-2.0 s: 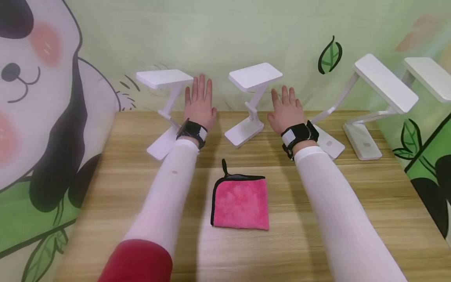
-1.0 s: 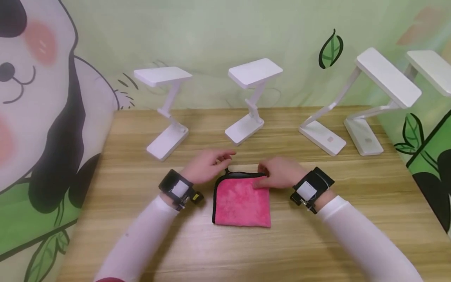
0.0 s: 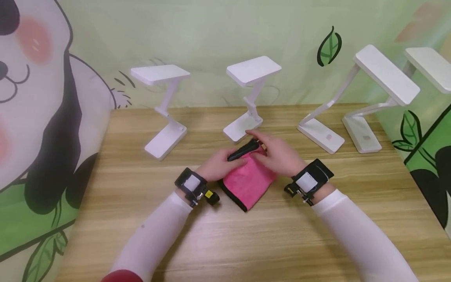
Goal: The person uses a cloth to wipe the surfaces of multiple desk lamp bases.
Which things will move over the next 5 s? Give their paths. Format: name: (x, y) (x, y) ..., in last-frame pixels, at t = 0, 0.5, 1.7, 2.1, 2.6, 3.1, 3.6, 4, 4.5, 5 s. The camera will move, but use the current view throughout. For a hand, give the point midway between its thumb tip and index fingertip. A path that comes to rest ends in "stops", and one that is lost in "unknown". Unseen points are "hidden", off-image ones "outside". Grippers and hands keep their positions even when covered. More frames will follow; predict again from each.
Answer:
pink cloth with black trim: (248, 176) (238, 148) (250, 151) (254, 153) (267, 137) (247, 130) (207, 162) (206, 163) (202, 151) (204, 163)
white folding desk lamp: (163, 109) (163, 109) (163, 109) (164, 108) (167, 112) (188, 118) (192, 120) stops
left hand: (242, 160) (234, 142) (156, 118) (164, 109) (171, 115) (193, 122) (197, 123) (199, 125) stops
right hand: (244, 144) (237, 155) (252, 151) (261, 150) (273, 131) (252, 129) (202, 167) (201, 170) (195, 156) (202, 170)

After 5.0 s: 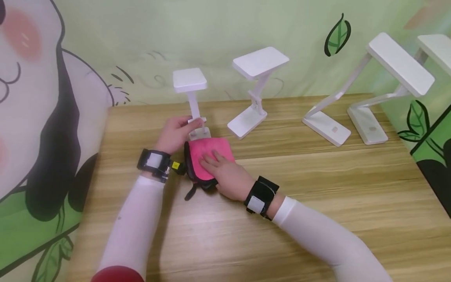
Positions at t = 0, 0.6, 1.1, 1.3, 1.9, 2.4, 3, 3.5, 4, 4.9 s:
pink cloth with black trim: (209, 161) (202, 145) (208, 160) (207, 160) (206, 153) (207, 155) (206, 158) (203, 149) (208, 161) (208, 157)
right hand: (207, 168) (198, 147) (204, 163) (202, 163) (199, 156) (198, 161) (200, 164) (195, 153) (203, 167) (204, 165)

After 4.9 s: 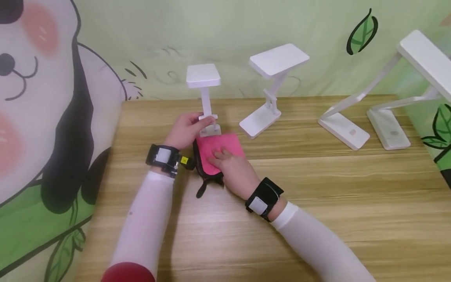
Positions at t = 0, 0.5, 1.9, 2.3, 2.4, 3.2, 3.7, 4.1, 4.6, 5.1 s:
pink cloth with black trim: (218, 156) (217, 157) (213, 144) (215, 150) (216, 159) (213, 144) (219, 159) (212, 141) (219, 159) (212, 142)
right hand: (214, 164) (210, 159) (202, 146) (207, 156) (210, 165) (204, 148) (213, 163) (203, 143) (213, 165) (206, 146)

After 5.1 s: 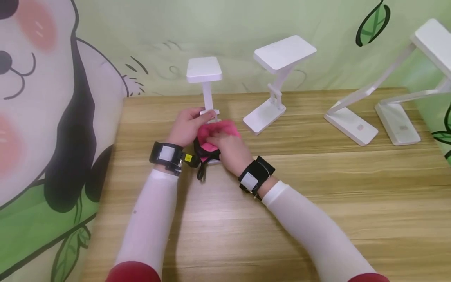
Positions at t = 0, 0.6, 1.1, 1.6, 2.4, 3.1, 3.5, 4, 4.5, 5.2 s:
pink cloth with black trim: (216, 139) (218, 150) (218, 143) (226, 163) (232, 157) (231, 161) (235, 158) (251, 150) (274, 147) (287, 146)
white folding desk lamp: (209, 110) (209, 111) (210, 111) (209, 111) (157, 103) (141, 98) stops
left hand: (215, 116) (215, 117) (215, 116) (215, 116) (166, 103) (150, 96) (146, 93) (165, 100) (248, 100) (271, 90)
right hand: (210, 143) (212, 153) (210, 147) (225, 169) (240, 156) (240, 160) (242, 157) (256, 148) (277, 144) (290, 145)

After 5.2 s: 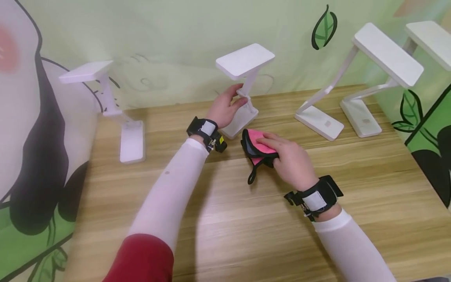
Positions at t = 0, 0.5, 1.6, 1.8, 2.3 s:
pink cloth with black trim: (259, 147) (257, 144) (222, 150) (217, 143) (215, 135)
white folding desk lamp: (245, 94) (218, 104) (207, 108) stops
left hand: (241, 95) (223, 107) (214, 115) stops
right hand: (262, 145) (260, 144) (213, 158) (206, 150) (202, 142)

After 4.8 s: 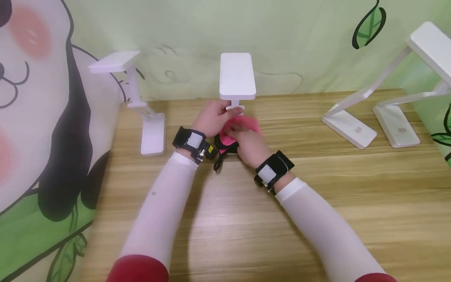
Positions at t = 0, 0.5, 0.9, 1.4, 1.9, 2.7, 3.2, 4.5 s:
pink cloth with black trim: (237, 133) (240, 134) (241, 155) (233, 131) (242, 153) (239, 136) (240, 144) (235, 130)
right hand: (230, 137) (231, 139) (230, 162) (223, 133) (235, 156) (233, 141) (234, 148) (230, 131)

